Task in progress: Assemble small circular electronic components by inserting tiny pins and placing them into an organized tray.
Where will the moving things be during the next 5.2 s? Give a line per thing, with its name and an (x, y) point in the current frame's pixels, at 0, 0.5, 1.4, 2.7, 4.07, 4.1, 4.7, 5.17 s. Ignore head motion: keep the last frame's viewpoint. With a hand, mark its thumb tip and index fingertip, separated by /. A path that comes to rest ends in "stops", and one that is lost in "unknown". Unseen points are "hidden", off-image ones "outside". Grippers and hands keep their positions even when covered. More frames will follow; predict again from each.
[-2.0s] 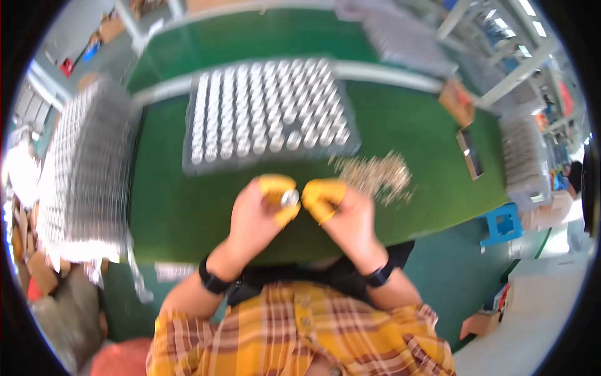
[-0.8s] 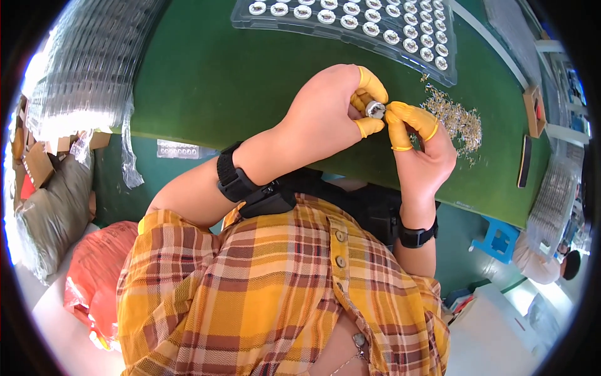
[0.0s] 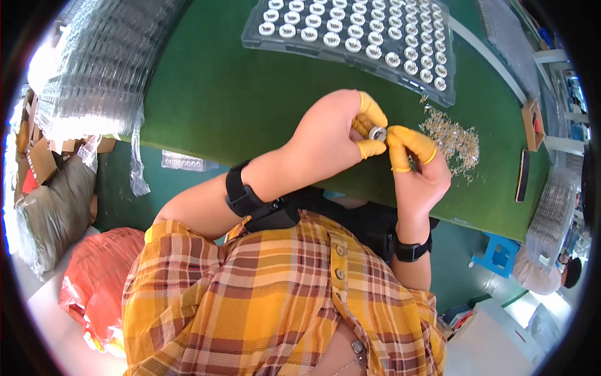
small round white component: (377, 134) (378, 135) (382, 144) (394, 45) stops
small round white component: (395, 33) (395, 33) (395, 33) (389, 32) (373, 120) (370, 122) (366, 125) (366, 127)
left hand: (376, 147)/(378, 123) (375, 147)/(376, 121) (372, 150)/(398, 127) (393, 36)/(400, 29) (367, 131)/(376, 108) (366, 132)/(375, 109) (363, 137)/(369, 110) (362, 138)/(369, 112)
right hand: (390, 141)/(398, 132) (391, 140)/(399, 132) (389, 149)/(397, 137) (425, 87)/(427, 85) (402, 131)/(405, 119) (403, 131)/(406, 119) (404, 135)/(410, 129) (401, 133)/(406, 128)

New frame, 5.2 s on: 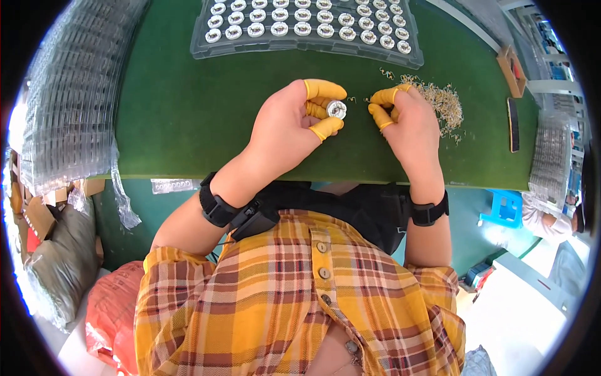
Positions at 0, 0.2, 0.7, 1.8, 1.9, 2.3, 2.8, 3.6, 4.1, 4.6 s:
small round white component: (336, 110) (340, 110) (339, 115) (337, 138) (335, 146) (323, 112) (325, 111) (333, 118) (336, 122) (341, 125)
left hand: (335, 122)/(337, 94) (341, 123)/(341, 94) (340, 128)/(339, 99) (330, 142)/(354, 110) (326, 149)/(348, 117) (325, 125)/(329, 93) (330, 124)/(327, 93) (336, 133)/(332, 102) (339, 134)/(342, 96) (345, 140)/(345, 97)
right hand: (376, 108)/(380, 101) (371, 112)/(373, 102) (359, 119)/(360, 103) (355, 140)/(355, 123) (361, 136)/(360, 120) (360, 102)/(361, 94) (351, 117)/(352, 101) (347, 123)/(349, 110) (349, 126)/(352, 111) (352, 127)/(354, 116)

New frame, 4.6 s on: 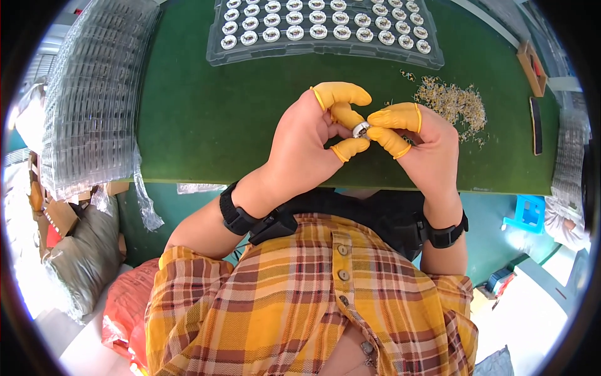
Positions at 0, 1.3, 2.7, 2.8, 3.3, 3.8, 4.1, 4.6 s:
small round white component: (361, 130) (361, 6) stops
small round white component: hidden (360, 1) (357, 115) (357, 116) (361, 124) (364, 127) (367, 128) (368, 130)
left hand: (366, 144)/(364, 100) outside (354, 126)/(357, 98) (356, 128)/(358, 99) (361, 133)/(361, 107) (361, 138)/(363, 111) (367, 139)/(365, 112) (367, 142)/(365, 117)
right hand: (373, 131)/(374, 119) (382, 21)/(385, 17) (379, 117)/(382, 102) (376, 120)/(380, 101) (376, 126)/(381, 111) (379, 132)/(380, 119) (380, 133)/(384, 119) (381, 133)/(386, 121)

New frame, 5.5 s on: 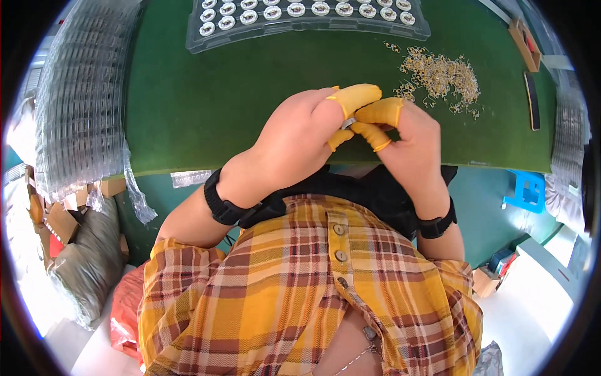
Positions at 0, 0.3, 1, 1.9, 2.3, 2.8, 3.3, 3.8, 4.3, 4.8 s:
small round white component: (348, 122) (319, 102) (325, 95) (349, 94) (351, 73) (337, 79) (342, 88) (346, 95) (350, 105) (354, 26)
left hand: (345, 129)/(370, 92) (324, 115)/(332, 89) (331, 108)/(335, 80) (352, 105)/(352, 80) (353, 82)/(353, 59) (343, 94)/(338, 63) (351, 100)/(343, 70) (354, 108)/(346, 79) (348, 115)/(361, 75) (335, 53)/(337, 7)
right hand: (357, 129)/(362, 116) (402, 96)/(402, 87) (392, 98)/(397, 92) (400, 74)/(400, 67) (377, 85)/(382, 73) (368, 94)/(371, 78) (365, 94)/(366, 79) (366, 94)/(369, 80) (369, 107)/(373, 95) (372, 26)/(373, 22)

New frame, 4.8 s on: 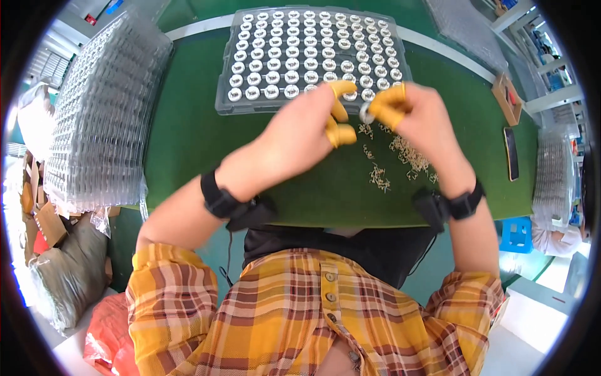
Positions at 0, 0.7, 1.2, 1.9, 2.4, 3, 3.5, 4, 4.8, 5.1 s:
small round white component: (366, 113) (352, 54) stops
small round white component: (345, 44) (349, 47) (380, 86) hidden hidden hidden (331, 159) (353, 163) (359, 171) (359, 171)
left hand: (346, 132)/(353, 92) (342, 44)/(351, 38) (377, 95)/(381, 74) (215, 227)/(241, 169) (229, 223)/(248, 164) (266, 233)/(287, 168) (320, 174)/(324, 141) (348, 175)/(350, 150) (352, 180)/(351, 155) (354, 181)/(350, 156)
right hand: (379, 110)/(379, 106) (363, 58)/(371, 55) (388, 133)/(388, 129) (380, 136)/(389, 134) (381, 134)/(388, 132) (388, 133)/(387, 124) (389, 145)/(387, 131) (368, 165)/(371, 152) (369, 174)/(373, 164) (370, 174)/(375, 164)

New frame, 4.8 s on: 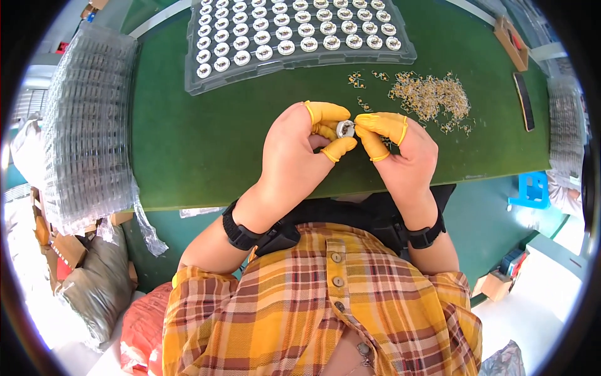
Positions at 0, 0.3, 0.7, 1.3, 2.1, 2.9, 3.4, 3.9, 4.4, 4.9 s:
small round white component: (346, 130) (346, 130) (346, 139) (346, 155) (323, 121) (337, 129) (337, 134) (340, 94) outside outside
right hand: (362, 132)/(363, 120) (364, 132)/(366, 119) (365, 135)/(368, 123) (363, 153)/(364, 139) (366, 109)/(362, 95) (357, 128)/(355, 113) (352, 135)/(350, 123) (355, 87)/(357, 80) outside (373, 61)/(374, 58)

